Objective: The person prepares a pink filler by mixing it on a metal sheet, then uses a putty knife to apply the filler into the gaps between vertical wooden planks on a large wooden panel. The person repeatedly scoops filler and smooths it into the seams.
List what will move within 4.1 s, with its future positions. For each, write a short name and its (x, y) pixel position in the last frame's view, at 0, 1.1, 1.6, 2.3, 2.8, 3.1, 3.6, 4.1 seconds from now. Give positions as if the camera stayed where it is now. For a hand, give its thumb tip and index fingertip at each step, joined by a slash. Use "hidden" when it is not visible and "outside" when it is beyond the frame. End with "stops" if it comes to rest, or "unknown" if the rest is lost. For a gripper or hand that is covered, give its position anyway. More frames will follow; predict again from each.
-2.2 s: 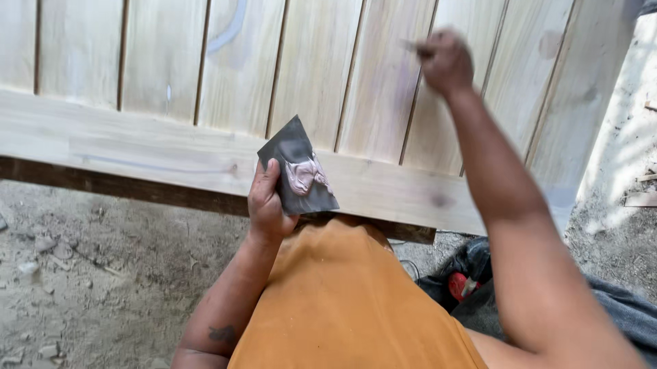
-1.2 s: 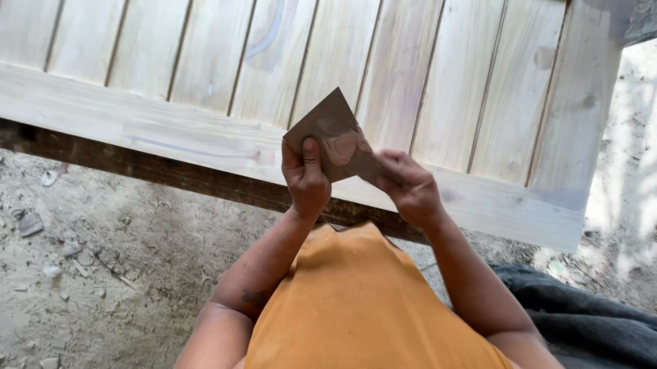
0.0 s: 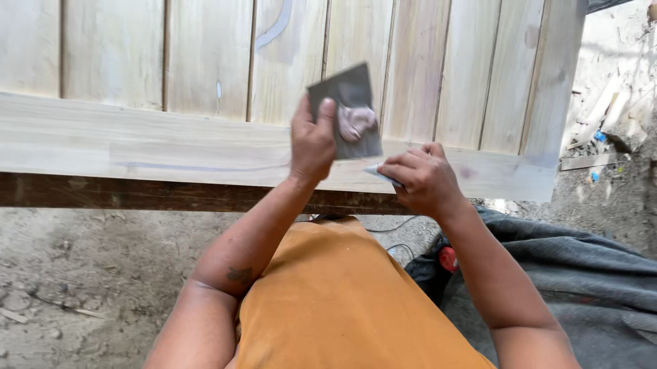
square metal sheet with pink filler: (346, 113) (285, 125) (279, 132) (293, 128) (307, 93) (286, 107) (305, 102) (330, 77)
small flat metal putty knife: (384, 176) (382, 106) (397, 32) (379, 122) (397, 102) (388, 13) (378, 132) (397, 127)
left hand: (326, 95)/(334, 86) (266, 118)/(269, 109) (259, 126)/(261, 115) (272, 120)/(279, 108) (282, 92)/(285, 78) (257, 102)/(262, 86) (273, 98)/(283, 84) (308, 72)/(312, 54)
right hand: (389, 168)/(383, 164) (388, 106)/(383, 104) (401, 34)/(395, 35) (384, 123)/(375, 110) (401, 107)/(385, 100) (404, 16)/(392, 11) (388, 127)/(380, 128) (398, 125)/(387, 111)

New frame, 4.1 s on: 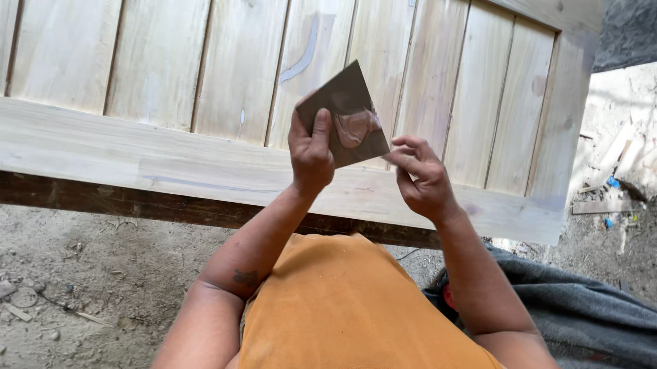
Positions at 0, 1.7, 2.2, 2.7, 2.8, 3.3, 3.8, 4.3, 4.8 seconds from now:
square metal sheet with pink filler: (342, 116) (273, 91) (269, 97) (274, 99) (283, 97) (343, 71) (342, 87) (359, 183) (287, 204)
small flat metal putty knife: (400, 164) (416, 16) (413, 13) (410, 10) (409, 9) (401, 78) (436, 101) (390, 169) (399, 186)
left hand: (323, 111)/(327, 96) (253, 83)/(258, 77) (247, 89)/(253, 84) (251, 93)/(256, 83) (256, 92)/(265, 79) (322, 73)/(321, 58) (314, 81)/(324, 68) (338, 157)/(353, 151) (255, 189)/(285, 178)
right hand: (402, 162)/(392, 149) (429, 11)/(427, 15) unknown

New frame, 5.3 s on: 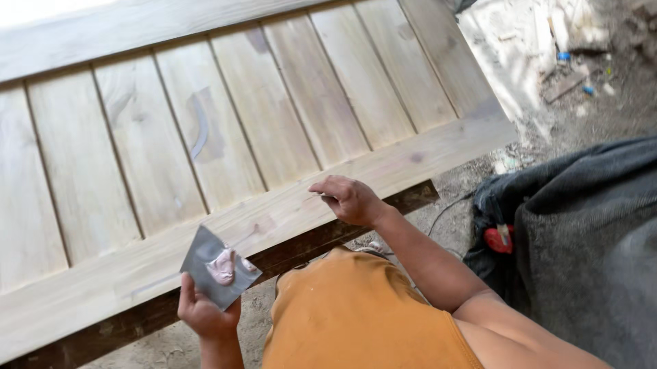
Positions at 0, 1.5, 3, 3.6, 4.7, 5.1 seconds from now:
square metal sheet with pink filler: (218, 269) (532, 31) (496, 85) (484, 48) (517, 67) (533, 90)
small flat metal putty knife: (326, 195) (566, 53) hidden outside (466, 20) (434, 27)
left hand: (184, 274)/(202, 248) (519, 28)/(519, 30) (502, 92)/(479, 96) (485, 58)/(487, 55) (531, 72)/(513, 79) (547, 97)/(530, 107)
right hand: (323, 196)/(312, 189) (574, 54)/(569, 50) outside outside (459, 15)/(468, 19) (439, 23)/(446, 31)

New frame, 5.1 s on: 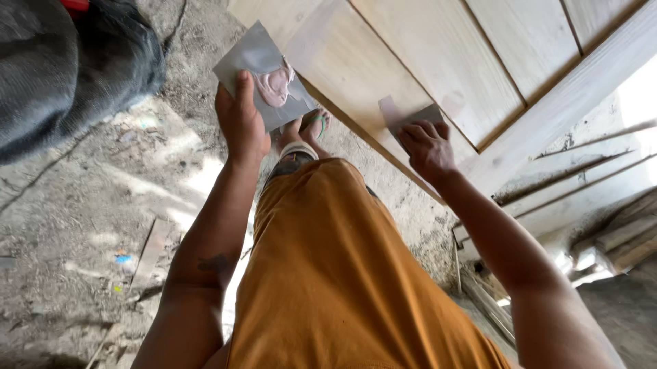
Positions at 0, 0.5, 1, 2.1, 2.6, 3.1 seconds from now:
square metal sheet with pink filler: (263, 78) (251, 108) (358, 173) (306, 185) (292, 177) (318, 178)
small flat metal putty knife: (416, 125) (391, 90) (439, 170) (393, 129) (366, 67) (421, 125)
left hand: (240, 66)/(246, 54) (233, 108)/(239, 94) (340, 174)/(339, 157) (290, 203)/(295, 183) (277, 189)/(280, 180) (292, 189)/(292, 174)
right hand: (409, 137)/(395, 133) (390, 103)/(380, 106) (457, 166)/(431, 167) (402, 120)/(383, 136) (374, 75)/(358, 79) (432, 126)/(410, 129)

